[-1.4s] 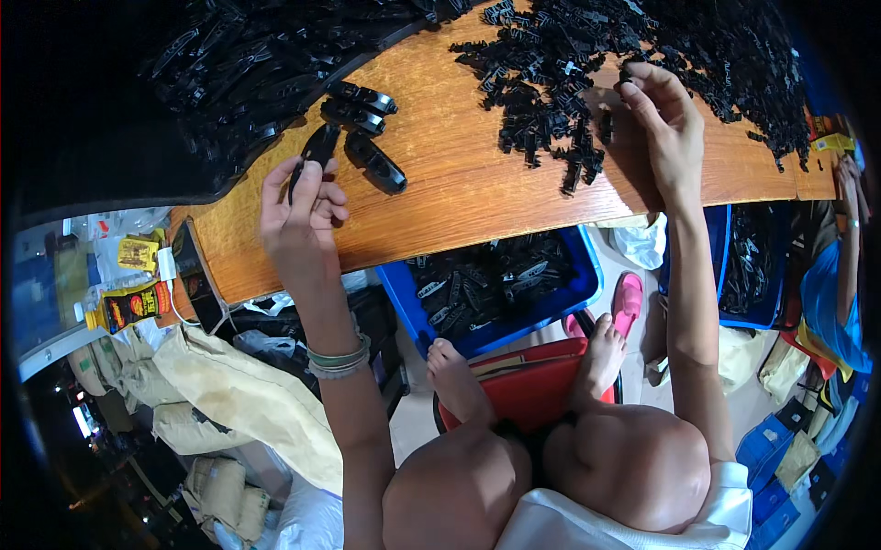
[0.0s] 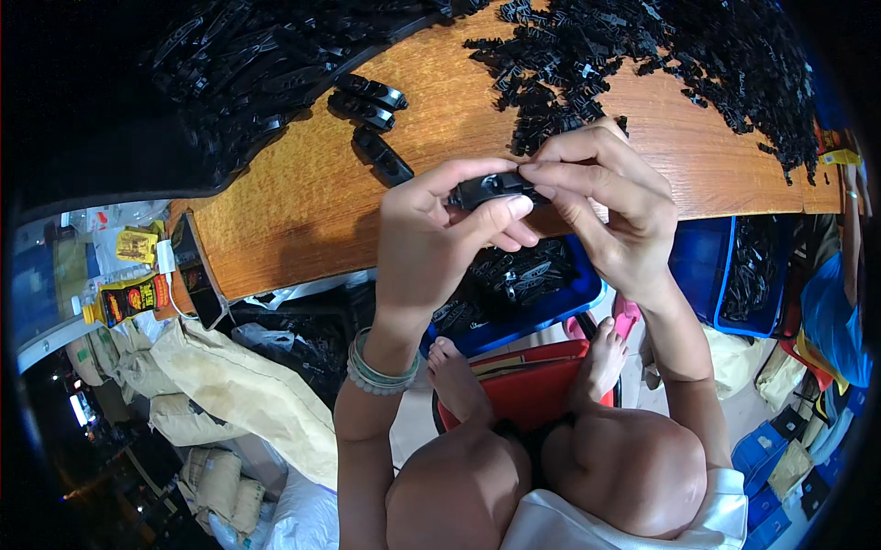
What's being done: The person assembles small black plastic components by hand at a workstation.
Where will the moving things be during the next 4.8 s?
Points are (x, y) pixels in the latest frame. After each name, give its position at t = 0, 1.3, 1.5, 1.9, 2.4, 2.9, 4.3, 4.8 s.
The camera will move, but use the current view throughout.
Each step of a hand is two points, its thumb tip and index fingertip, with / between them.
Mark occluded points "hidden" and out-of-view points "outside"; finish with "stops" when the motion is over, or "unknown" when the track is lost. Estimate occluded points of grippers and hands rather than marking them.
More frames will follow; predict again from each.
black oblong plastic housing: (383, 155) (354, 146) (365, 156) (441, 154) (519, 175) (513, 189) hidden hidden
black oblong plastic housing: (361, 111) (361, 111) (361, 111) (361, 111) (361, 111) (361, 111) (463, 144) (422, 127)
small black plastic clip: hidden hidden hidden (623, 84) (547, 163) hidden hidden hidden
left hand: (517, 203)/(515, 170) (366, 166)/(352, 175) (354, 163)/(347, 158) (437, 172)/(427, 141) (522, 192)/(514, 155) (521, 207)/(517, 177) (472, 154)/(457, 141) (435, 136)/(413, 120)
right hand: (549, 190)/(527, 170) (588, 67)/(572, 46) (597, 70)/(576, 50) (641, 84)/(626, 60) (571, 170)/(566, 152) (549, 202)/(541, 163) (555, 58)/(554, 49) (503, 90)/(489, 79)

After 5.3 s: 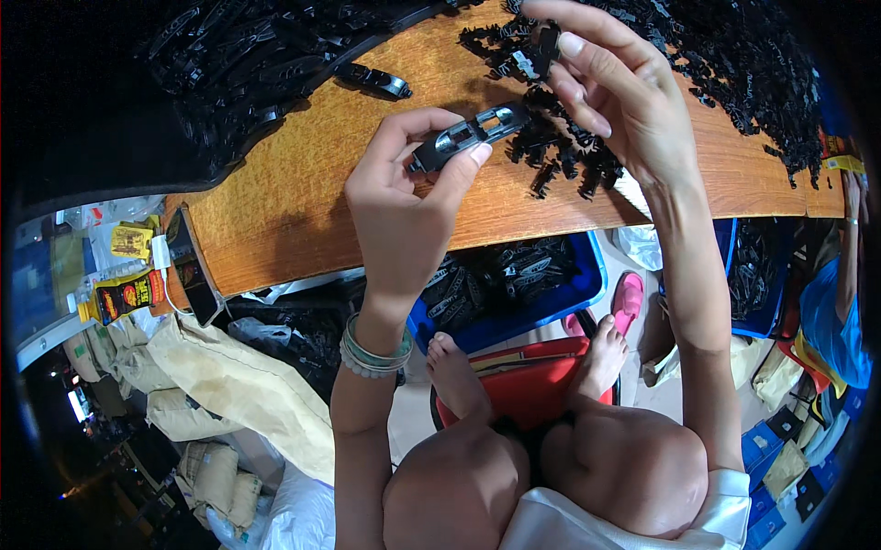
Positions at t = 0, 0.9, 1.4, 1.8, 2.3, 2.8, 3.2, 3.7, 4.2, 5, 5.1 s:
black oblong plastic housing: (468, 137) (481, 168) (496, 267) hidden hidden hidden hidden hidden hidden hidden hidden
black oblong plastic housing: (373, 81) (373, 81) (373, 81) (385, 87) (429, 136) (435, 140) (470, 156) (472, 165) (509, 307) hidden hidden
small black plastic clip: (545, 45) (512, 154) hidden hidden hidden hidden hidden hidden hidden hidden hidden
left hand: (479, 150)/(456, 124) (496, 180)/(483, 144) (455, 162)/(464, 149) (373, 95)/(373, 69) (442, 145)/(431, 121) (451, 149)/(439, 127) (487, 168)/(470, 139) (485, 174)/(478, 150) (324, 120)/(300, 97) (444, 155)/(430, 135) (455, 155)/(440, 130)
right hand: (578, 42)/(531, 24) (548, 165)/(533, 145) (538, 264)/(527, 238) (553, 63)/(546, 42) (542, 60)/(535, 43) (548, 64)/(546, 49) (533, 128)/(520, 115) (514, 167)/(516, 143) (537, 302)/(526, 285) (518, 103)/(518, 92) (518, 98)/(517, 88)

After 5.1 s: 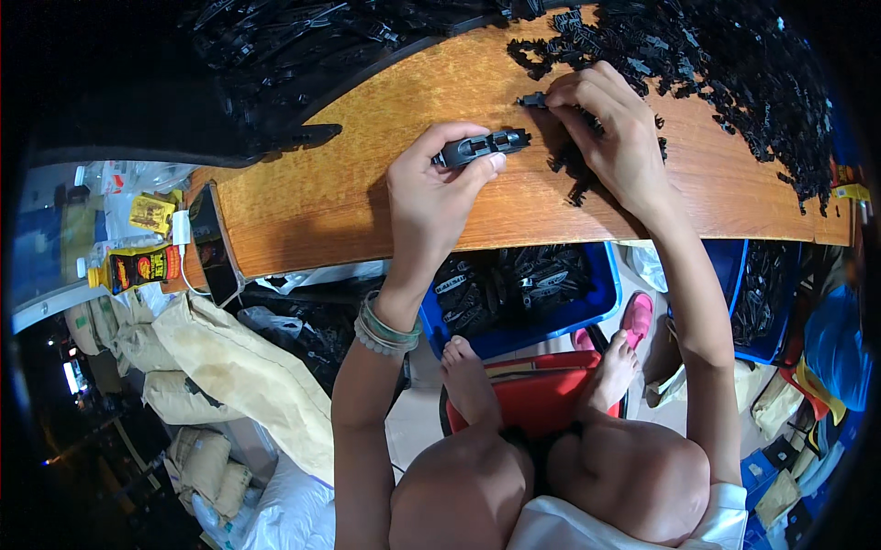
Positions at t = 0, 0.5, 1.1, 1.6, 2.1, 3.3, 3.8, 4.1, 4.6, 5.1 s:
black oblong plastic housing: (307, 135) (307, 135) (311, 138) (370, 134) (473, 161) (513, 237) hidden hidden hidden hidden
black oblong plastic housing: hidden hidden hidden hidden hidden hidden (270, 152) (380, 138) (504, 199) (509, 206)
small black plastic clip: (533, 100) (512, 149) hidden hidden hidden hidden hidden hidden hidden hidden
small black plastic clip: hidden hidden hidden hidden hidden hidden hidden (541, 128) (527, 185) hidden
left hand: (499, 159)/(487, 134) (517, 168)/(513, 141) (304, 150)/(299, 129) (374, 150)/(358, 130) (482, 181)/(464, 152) (513, 226)/(514, 200) (262, 131)/(260, 156) (393, 161)/(364, 144) (519, 211)/(496, 177) (514, 217)/(512, 189)
right hand: (561, 112)/(563, 103) (543, 165)/(536, 147) (542, 316)/(537, 308) (570, 301)/(562, 296) (600, 104)/(583, 86) (559, 245)/(549, 211) (546, 99)/(540, 86) (551, 111)/(532, 94) (550, 189)/(544, 174) (543, 213)/(539, 177)

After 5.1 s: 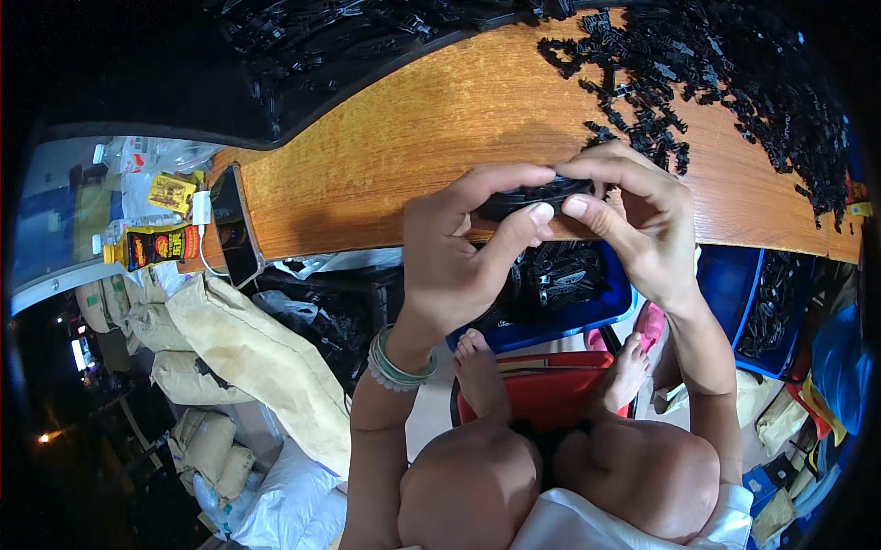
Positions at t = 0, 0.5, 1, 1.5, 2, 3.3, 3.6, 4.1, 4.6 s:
black oblong plastic housing: hidden (299, 96) (500, 150) (529, 187) (552, 194) hidden hidden hidden hidden
black oblong plastic housing: hidden hidden hidden hidden hidden (558, 170) (553, 169) (567, 291) hidden
small black plastic clip: hidden hidden (591, 115) (545, 180) hidden hidden hidden hidden hidden
left hand: (539, 211)/(538, 183) (306, 96)/(305, 73) (484, 151)/(480, 136) (547, 207)/(547, 164) (557, 207)/(557, 176) (566, 194)/(566, 154) (548, 187)/(553, 153) (380, 71)/(363, 52) (405, 76)/(392, 57)
right hand: (567, 209)/(564, 173) (602, 101)/(596, 89) (604, 131)/(614, 122) (582, 193)/(576, 175) (584, 211)/(581, 182) (603, 174)/(598, 153) (593, 185)/(591, 146) (583, 291)/(568, 265) (570, 72)/(564, 59)

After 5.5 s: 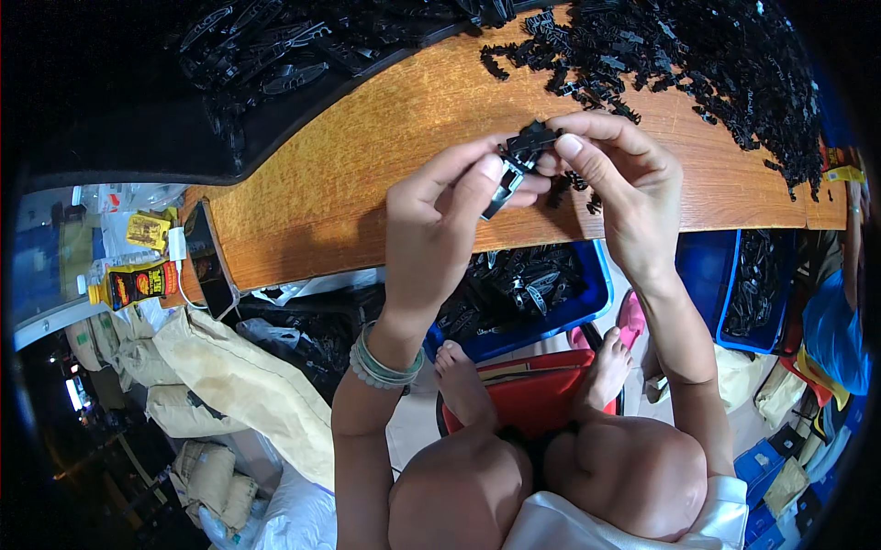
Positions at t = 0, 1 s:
small black plastic clip: (534, 137) (526, 177)
left hand: (515, 172)/(511, 132) (514, 201)/(509, 171)
right hand: (561, 143)/(547, 118) (560, 184)/(555, 167)

